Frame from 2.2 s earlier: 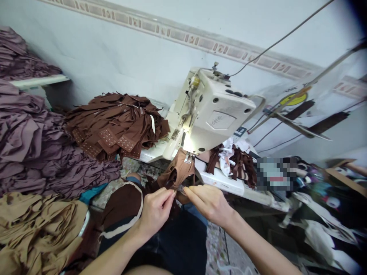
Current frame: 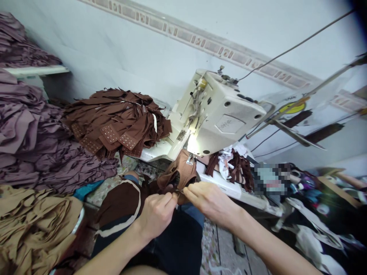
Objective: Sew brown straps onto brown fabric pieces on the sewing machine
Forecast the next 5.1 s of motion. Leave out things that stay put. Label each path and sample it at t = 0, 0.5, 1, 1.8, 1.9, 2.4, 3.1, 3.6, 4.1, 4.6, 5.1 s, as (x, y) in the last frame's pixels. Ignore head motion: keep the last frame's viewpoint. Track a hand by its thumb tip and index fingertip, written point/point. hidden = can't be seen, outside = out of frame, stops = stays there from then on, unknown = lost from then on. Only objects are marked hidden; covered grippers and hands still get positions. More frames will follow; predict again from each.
right hand: (188, 193)/(190, 201) (188, 193)/(191, 202) (192, 196)/(187, 195) (190, 194)/(186, 193) (190, 194)/(188, 195) (190, 194)/(189, 197) (192, 194)/(188, 195) stops

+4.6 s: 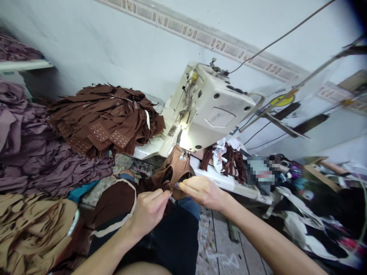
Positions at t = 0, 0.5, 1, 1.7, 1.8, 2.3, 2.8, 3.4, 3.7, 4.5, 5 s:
brown fabric piece with straps: (176, 167) (176, 166) (176, 167) (176, 167) (176, 167) (176, 168) (183, 165) (183, 164) (182, 164) (179, 178) (165, 205)
small metal thread snips: (177, 186) (177, 186) (176, 186) (176, 186) (176, 186) (189, 186) (193, 167) (189, 154) (195, 160) (185, 193) (173, 206)
left hand: (167, 195)/(169, 200) (166, 195)/(169, 197) (167, 196)/(170, 198) (167, 196)/(170, 199) (167, 197)/(169, 200) (162, 189)/(166, 190) (177, 175)/(187, 172) (176, 176)/(182, 177) (172, 174)/(175, 174) (175, 185)/(168, 189) unknown
right hand: (184, 190)/(180, 191) (185, 192)/(179, 191) (186, 192)/(177, 189) (183, 191)/(181, 193) (183, 191)/(182, 194) (195, 195)/(189, 194) (197, 169)/(194, 176) (193, 160)/(190, 160) (196, 160)/(191, 165) (190, 197)/(182, 202) (172, 211)/(170, 210)

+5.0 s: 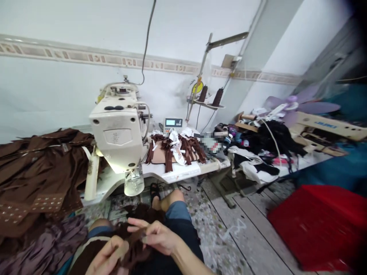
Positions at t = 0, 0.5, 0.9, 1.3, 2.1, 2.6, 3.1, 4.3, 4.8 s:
brown fabric piece with straps: (135, 246) (149, 240) (144, 209) (143, 196) (139, 195) (139, 193) (136, 196) (142, 191) (142, 190)
small metal thread snips: (145, 239) (161, 224) (159, 177) (152, 167) hidden hidden hidden (162, 172) (164, 173)
right hand: (143, 249)/(143, 247) (158, 229)/(156, 232) (158, 176)/(158, 178) (151, 166)/(152, 167) (135, 160)/(138, 161) (136, 162)/(141, 165) (154, 163)/(154, 165) (164, 167)/(162, 169) (162, 178)/(164, 171)

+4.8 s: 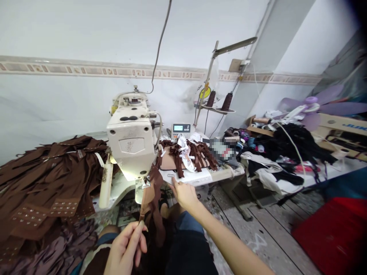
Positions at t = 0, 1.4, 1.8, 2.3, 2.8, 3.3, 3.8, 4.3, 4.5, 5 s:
brown fabric piece with straps: (151, 198) (152, 199) (150, 200) (150, 201) (150, 202) (149, 203) (149, 205) (148, 205) stops
small metal thread snips: (173, 180) (175, 178) (171, 180) (171, 179) (173, 177) (160, 198) (151, 222) (147, 227) stops
left hand: (141, 226)/(143, 232) (144, 225)/(147, 232) (145, 227)/(144, 241) unknown
right hand: (171, 185)/(172, 178) (174, 189)/(176, 177) (172, 187)/(173, 180) (171, 184)/(173, 180) (176, 181)/(176, 183) (166, 203)/(167, 213) (157, 225)/(153, 230) (154, 228)/(150, 226) (153, 230)/(149, 226) (152, 230)/(146, 227)

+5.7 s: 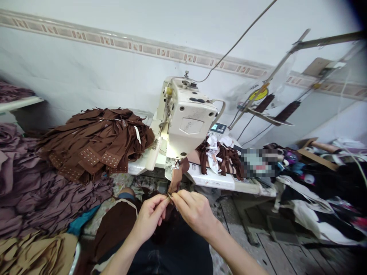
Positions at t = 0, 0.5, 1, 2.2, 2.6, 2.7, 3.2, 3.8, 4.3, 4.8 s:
brown fabric piece with straps: (177, 179) (176, 180) (176, 179) (176, 180) (176, 180) (176, 180) (175, 188) hidden hidden (174, 183)
small metal thread snips: (171, 196) (170, 198) (172, 199) (171, 200) (171, 199) (171, 199) (177, 203) (197, 165) stops
left hand: (168, 199)/(166, 211) (168, 201)/(167, 213) (168, 200)/(167, 212) (167, 202)/(166, 214) (168, 201)/(167, 213) (167, 200)/(166, 213) (163, 212)/(163, 222) unknown
right hand: (176, 200)/(173, 199) (176, 201)/(172, 200) (179, 203)/(174, 199) (178, 203)/(174, 200) (178, 203)/(174, 198) (177, 202)/(174, 198) (181, 203)/(181, 207) (197, 168)/(195, 171) (192, 165)/(191, 164) (186, 169)/(189, 163)

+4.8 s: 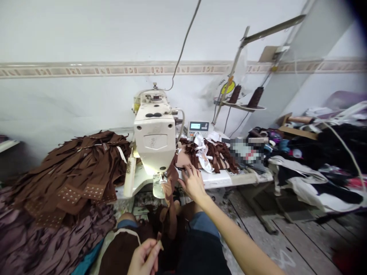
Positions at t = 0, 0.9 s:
left hand: (160, 244)/(161, 254) (171, 243)/(170, 262)
right hand: (179, 179)/(181, 172) (161, 243)/(160, 239)

